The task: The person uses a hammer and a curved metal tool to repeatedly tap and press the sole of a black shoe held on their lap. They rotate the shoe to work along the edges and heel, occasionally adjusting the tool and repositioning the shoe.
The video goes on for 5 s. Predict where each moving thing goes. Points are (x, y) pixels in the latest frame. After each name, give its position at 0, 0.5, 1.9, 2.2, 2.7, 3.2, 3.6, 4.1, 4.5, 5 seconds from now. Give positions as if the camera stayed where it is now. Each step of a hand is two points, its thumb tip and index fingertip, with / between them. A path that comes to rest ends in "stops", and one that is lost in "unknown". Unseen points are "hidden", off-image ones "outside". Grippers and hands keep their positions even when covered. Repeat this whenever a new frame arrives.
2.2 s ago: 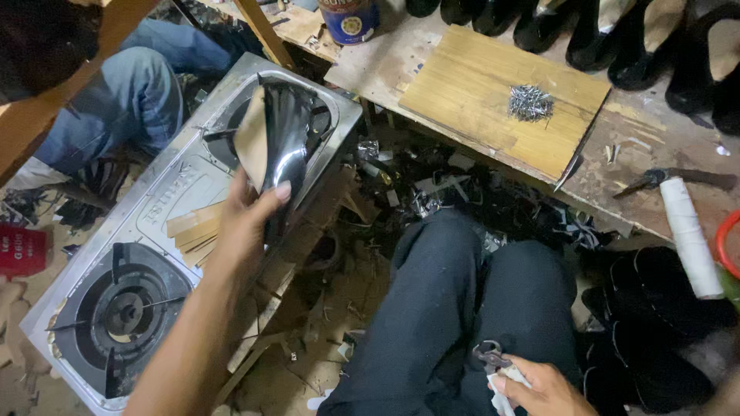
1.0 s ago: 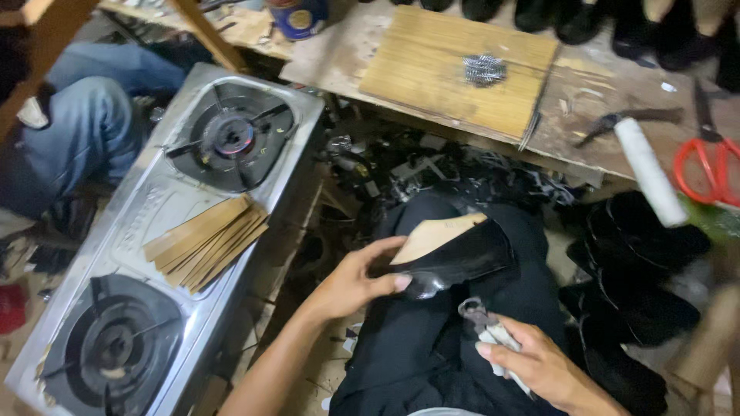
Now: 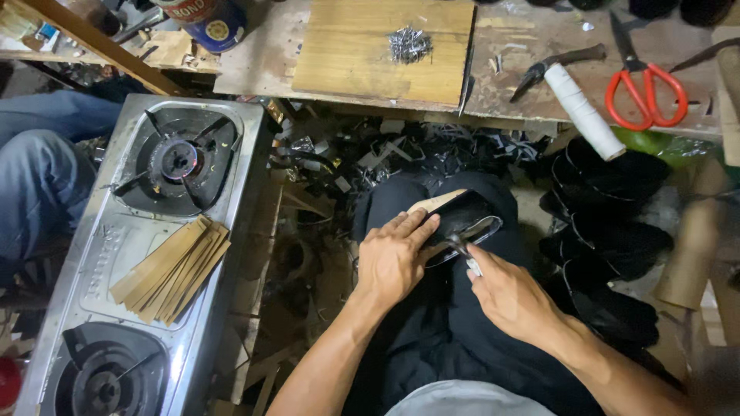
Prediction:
white-handled metal pincers: (467, 255) (464, 256) (494, 239) (482, 241) (476, 277) (437, 294) (432, 274) (443, 276) (451, 268) (473, 256)
left hand: (430, 250)/(433, 218) (444, 233)/(441, 201) (445, 230)/(443, 195) (437, 236)/(442, 192) (383, 248)/(388, 222) (403, 276)/(403, 240) (404, 268)/(404, 235) (418, 256)/(423, 229) (422, 256)/(429, 223) (426, 254)/(428, 218)
right hand: (473, 275)/(470, 245) (470, 277)/(464, 264) (491, 254)/(495, 247) (481, 253)/(488, 251) (475, 284)/(468, 286) (447, 303)/(432, 290) (451, 301)/(437, 262) (452, 286)/(447, 262) (460, 285)/(450, 260) (478, 271)/(476, 259)

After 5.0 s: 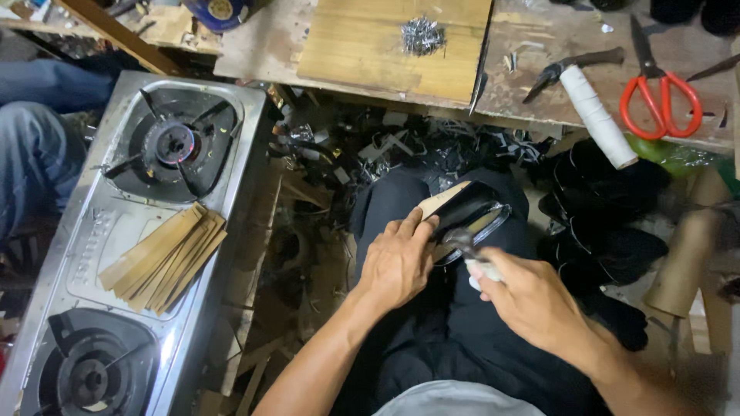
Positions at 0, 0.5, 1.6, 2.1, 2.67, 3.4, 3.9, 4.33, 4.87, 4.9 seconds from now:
black shoe on a wooden last: (453, 222) (450, 223) (444, 227) (448, 226) (446, 228) (443, 224) (444, 226) (443, 230) (481, 203) (471, 192)
white-handled metal pincers: (475, 260) (471, 248) (432, 285) (430, 284) (439, 273) (434, 273) (452, 286) (453, 274) (486, 285) (491, 278)
left hand: (427, 255)/(431, 219) (422, 252)/(428, 215) (396, 278)/(401, 246) (412, 256)/(413, 226) (411, 275)/(410, 230) (407, 273)/(405, 221) (405, 277)/(404, 225) (406, 270)/(407, 227) (482, 197)/(478, 139) (474, 194)/(462, 134)
right hand: (480, 276)/(478, 264) (474, 262)/(488, 266) (446, 307)/(434, 269) (440, 301)/(436, 272) (446, 291)/(457, 281) (440, 287)/(449, 281) (441, 288)/(456, 284) (453, 283)/(468, 285) (473, 285)/(476, 268) (478, 282)/(483, 268)

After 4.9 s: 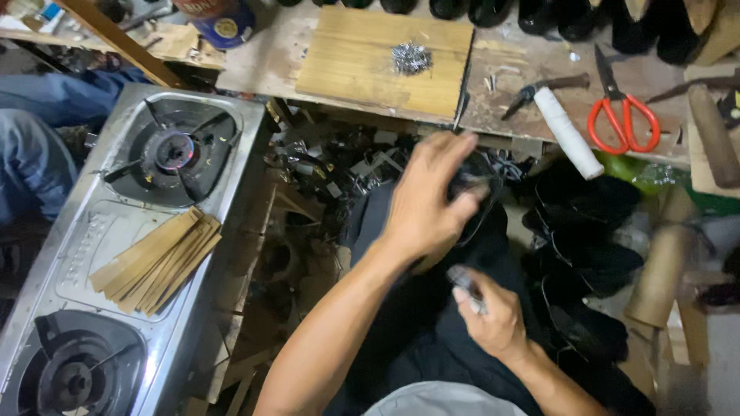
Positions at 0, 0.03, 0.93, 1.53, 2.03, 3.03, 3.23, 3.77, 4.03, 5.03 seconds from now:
black shoe on a wooden last: (462, 208) (453, 197) (429, 230) (443, 227) (445, 226) (453, 225) (452, 228) (443, 217) (434, 219) (434, 215)
white-handled metal pincers: (469, 290) (475, 283) (433, 275) (437, 276) (467, 254) (478, 268) (513, 265) (473, 234) (470, 230) (444, 244)
left hand: (464, 203)/(458, 150) (455, 200)/(444, 145) (396, 272)/(405, 237) (422, 246)/(423, 216) (421, 257)/(424, 219) (450, 233)/(448, 202) (441, 239)/(449, 199) (426, 234)/(423, 194) (380, 246)/(379, 220) (377, 239)/(385, 216)
right hand: (457, 290)/(460, 274) (462, 287)/(467, 274) (443, 295)/(436, 257) (440, 290)/(443, 266) (473, 268)/(468, 246) (481, 280)/(482, 268) (494, 262)/(493, 249) (470, 240)/(481, 248) (469, 242)/(477, 246) (443, 254)/(451, 253)

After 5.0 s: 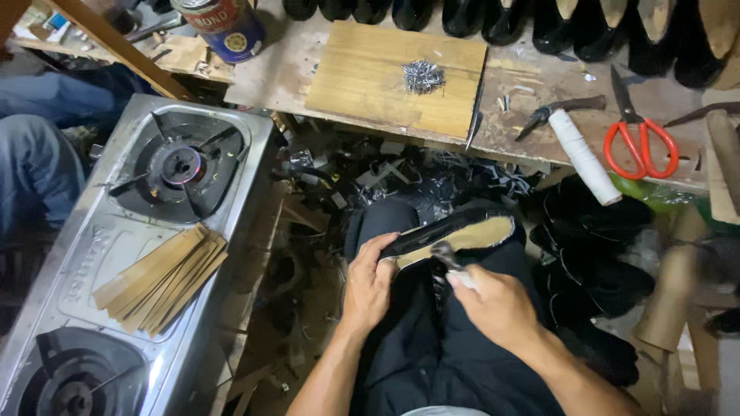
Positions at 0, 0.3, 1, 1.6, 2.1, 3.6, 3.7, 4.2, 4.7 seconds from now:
black shoe on a wooden last: (445, 238) (432, 341) (474, 351) (472, 351) (466, 352) (469, 340) (471, 339) (468, 341) (477, 351)
white-handled metal pincers: (454, 267) (522, 297) (511, 335) (512, 342) (484, 323) (507, 305) (508, 308) (489, 324) (496, 325)
left hand: (386, 261)/(394, 236) (404, 295)/(417, 274) (468, 267)/(479, 277) (459, 264)/(473, 278) (451, 266)/(465, 279) (483, 306)/(482, 248) (483, 307)/(485, 249) (472, 292)/(481, 259) (478, 306)/(488, 271)
right hand: (454, 277)/(461, 277) (511, 304)/(504, 292) (518, 345)/(509, 349) (512, 352)/(503, 355) (480, 333)/(482, 335) (515, 330)/(504, 277) (522, 335)/(510, 280) (492, 337)/(496, 293) (495, 344)/(501, 294)

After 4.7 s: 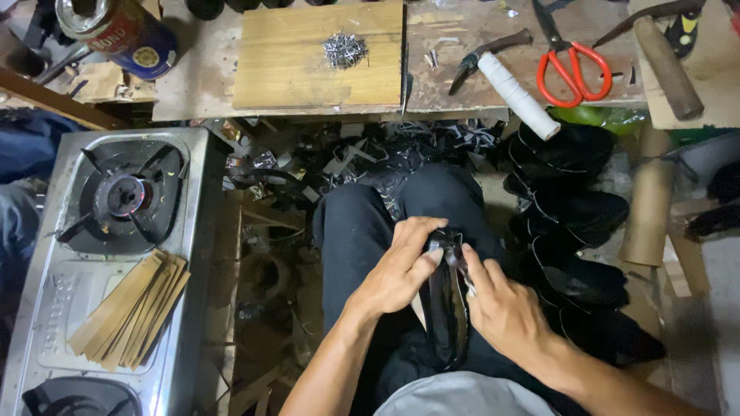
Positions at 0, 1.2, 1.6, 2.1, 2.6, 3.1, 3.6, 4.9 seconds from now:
black shoe on a wooden last: (445, 300) (445, 307) (461, 311) (449, 313) (445, 318) (445, 319) (436, 310) (373, 235)
white-handled metal pincers: (465, 273) (471, 294) (491, 289) (467, 292) (458, 300) (459, 294) (446, 276) (408, 258)
left hand: (438, 258)/(443, 222) (430, 267)/(435, 229) (447, 278)/(457, 231) (434, 283)/(446, 235) (429, 282)/(443, 247) (427, 282)/(438, 248) (395, 228)/(416, 236) (366, 261)/(354, 227)
right hand: (467, 291)/(464, 242) (469, 311)/(463, 268) (497, 306)/(473, 267) (468, 310)/(468, 282) (463, 320)/(463, 285) (456, 303)/(460, 287) (452, 288)/(464, 286) (412, 274)/(405, 259)

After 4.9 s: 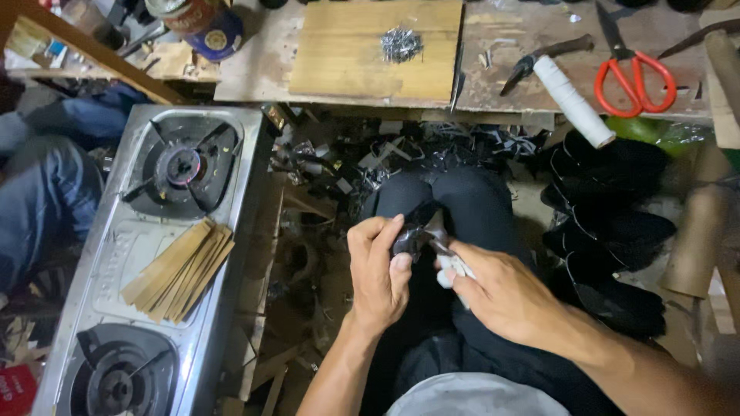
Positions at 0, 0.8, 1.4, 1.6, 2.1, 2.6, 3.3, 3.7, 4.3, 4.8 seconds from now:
black shoe on a wooden last: (416, 231) (421, 235) (420, 237) (409, 235) (455, 220) (451, 222) (440, 206) stops
white-handled metal pincers: (449, 258) (432, 278) (422, 283) (448, 304) (492, 333) stops
hammer with white-wrapped handle: (567, 94) (567, 94) (567, 94) (567, 94) (567, 94) (567, 94) (550, 81) (440, 246) (426, 257) (430, 245)
left hand: (407, 256)/(398, 221) (405, 254)/(399, 227) (397, 258)/(400, 238) (370, 248)/(377, 229) (415, 259)/(397, 205) (413, 257)/(406, 220) (408, 243)/(386, 202) (410, 246)/(381, 205) (410, 244)/(382, 206) (404, 243)/(380, 205)
right hand: (449, 275)/(442, 259) (440, 294)/(431, 251) (422, 295)/(420, 254) (467, 324)/(448, 279) (498, 337)/(479, 302) (509, 256)/(494, 218) (535, 82)/(554, 49) (424, 257)/(422, 228) (418, 266)/(425, 252) (426, 268)/(421, 234)

